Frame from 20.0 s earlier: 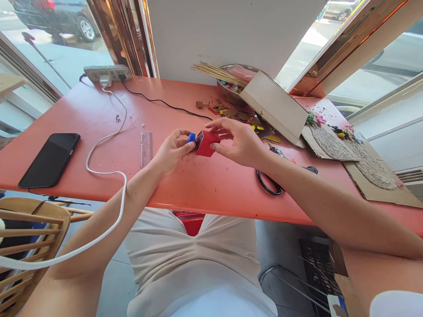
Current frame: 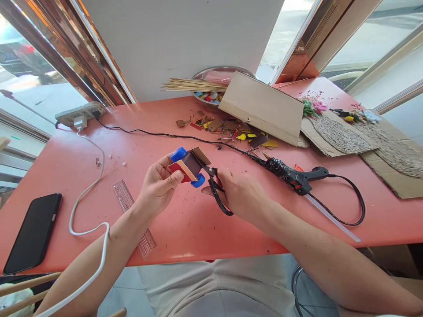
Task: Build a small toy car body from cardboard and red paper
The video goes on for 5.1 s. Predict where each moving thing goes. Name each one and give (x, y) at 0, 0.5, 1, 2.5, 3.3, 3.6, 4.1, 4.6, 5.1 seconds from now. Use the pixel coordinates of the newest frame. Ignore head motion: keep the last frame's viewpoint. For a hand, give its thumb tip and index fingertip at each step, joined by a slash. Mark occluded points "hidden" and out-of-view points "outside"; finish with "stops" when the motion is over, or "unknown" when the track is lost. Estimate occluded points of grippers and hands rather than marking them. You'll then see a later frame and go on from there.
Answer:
red cardboard toy car with blue wheels: (187, 167) (192, 169) (176, 160) (201, 178) (205, 176) (189, 165) (184, 165) (182, 165) (189, 170)
black-handled scissors: (215, 180) (215, 181) (241, 166) (242, 171) (232, 171) (229, 171) (215, 180) stops
left hand: (187, 170)/(190, 151) (193, 174)/(192, 162) (170, 164)/(178, 158) (201, 191)/(190, 180) (208, 181)/(211, 170) (189, 170)/(193, 162) (182, 171)/(178, 169) (182, 171)/(178, 167) (189, 176)/(187, 169)
right hand: (195, 184)/(210, 182) (204, 184)/(211, 179) (214, 166)/(228, 175) (201, 177)/(213, 184) (199, 183)/(218, 173) (200, 179)/(214, 174) (197, 191)/(209, 175) (197, 186)/(211, 176) (198, 190)/(213, 175)

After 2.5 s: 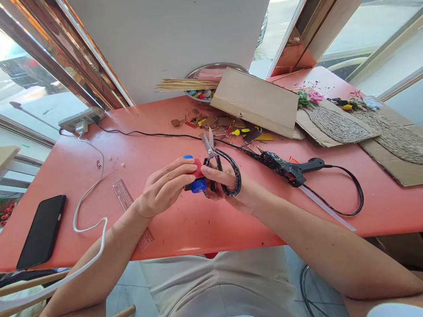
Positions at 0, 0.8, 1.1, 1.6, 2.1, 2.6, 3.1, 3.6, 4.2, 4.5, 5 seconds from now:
red cardboard toy car with blue wheels: (194, 174) (198, 172) (181, 162) (175, 162) (174, 162) (181, 167) (178, 167) (185, 170) (182, 167) (174, 161) (175, 162)
black-handled scissors: (219, 162) (217, 164) (217, 165) (208, 176) (208, 175) (209, 177) (207, 177) (210, 178) (221, 167) (216, 171) (228, 172)
left hand: (194, 187)/(183, 177) (198, 176)/(205, 167) (179, 166)/(186, 159) (172, 167)/(171, 167) (172, 167)/(171, 165) (179, 172)/(181, 166) (176, 171)/(178, 167) (185, 177)/(189, 169) (179, 172)/(181, 166) (167, 160)/(171, 165) (168, 160)/(172, 162)
right hand: (190, 172)/(206, 180) (191, 178)/(211, 169) (193, 175)/(208, 171) (193, 188)/(204, 172) (193, 183)/(207, 173) (194, 187)/(209, 172) (198, 186)/(207, 176) (196, 183)/(209, 175) (203, 173)/(214, 169) (199, 175)/(214, 173) (224, 171)/(229, 168)

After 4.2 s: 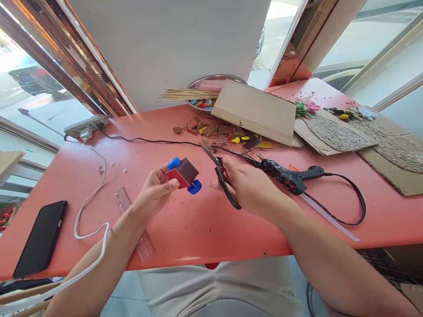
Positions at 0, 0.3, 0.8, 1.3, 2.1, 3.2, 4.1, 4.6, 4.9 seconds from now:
red cardboard toy car with blue wheels: (183, 174) (175, 168) (176, 169) (183, 173) (186, 180) (186, 178) (183, 176) (187, 179) (186, 178)
black-handled scissors: (221, 174) (217, 178) (229, 179) (234, 179) stops
black hot glue gun: (286, 176) (286, 176) (286, 176) (286, 176) (286, 176) (286, 176) (286, 176) (285, 167) (289, 165)
left hand: (181, 179)/(182, 172) (169, 167)/(172, 172) (169, 167)/(174, 169) (187, 171)/(190, 170) (192, 186)/(188, 171) (190, 186)/(190, 170) (190, 184)/(187, 165) (191, 181)/(190, 173) (189, 178)/(188, 167)
right hand: (203, 180)/(215, 176) (200, 182)/(214, 180) (225, 178)/(229, 175) (195, 195)/(183, 177) (193, 196)/(180, 179) (191, 198)/(178, 168) (226, 194)/(215, 159) (297, 171)/(276, 163) unknown

